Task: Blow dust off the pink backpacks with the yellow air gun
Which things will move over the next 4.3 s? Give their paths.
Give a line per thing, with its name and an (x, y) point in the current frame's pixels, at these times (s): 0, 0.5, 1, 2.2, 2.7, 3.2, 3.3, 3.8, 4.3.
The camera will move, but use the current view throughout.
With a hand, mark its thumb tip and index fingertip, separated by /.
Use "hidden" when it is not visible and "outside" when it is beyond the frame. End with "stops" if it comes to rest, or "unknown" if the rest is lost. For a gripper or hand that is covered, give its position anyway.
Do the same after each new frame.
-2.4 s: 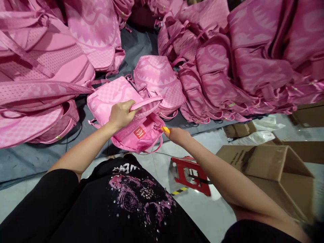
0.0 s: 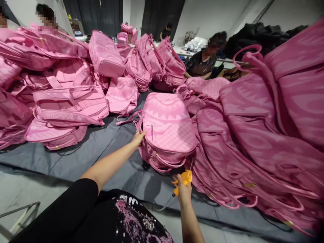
yellow air gun: (185, 179) (157, 163) (163, 134) (156, 149) (151, 149) (149, 170) (149, 167) (140, 163) (118, 146)
pink patterned backpack: (149, 130) (164, 119) (166, 97) (163, 95) stops
pink patterned backpack: (162, 159) (156, 150) (158, 123) (152, 115) stops
pink patterned backpack: (122, 95) (122, 95) (122, 95) (125, 94) (124, 136) (116, 148) (117, 146) (110, 147) (114, 145)
right hand: (176, 175)/(180, 174) (158, 153)/(161, 153) (160, 130)/(163, 132) (151, 145)/(151, 150) (144, 148)/(145, 147) (142, 164)/(141, 167) (144, 166)/(142, 169) (135, 165)/(135, 167) (117, 137)/(123, 142)

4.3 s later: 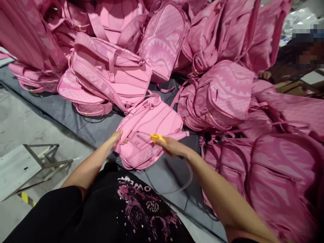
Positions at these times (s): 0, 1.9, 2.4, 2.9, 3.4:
yellow air gun: (157, 138) (157, 181) (159, 175) (160, 170) (154, 195)
pink patterned backpack: (148, 132) hidden (159, 132) (160, 132) (162, 135)
right hand: (162, 128)/(164, 136) (156, 184)/(159, 184) (158, 177)/(160, 176) (158, 175)/(160, 174) (153, 197)/(154, 194)

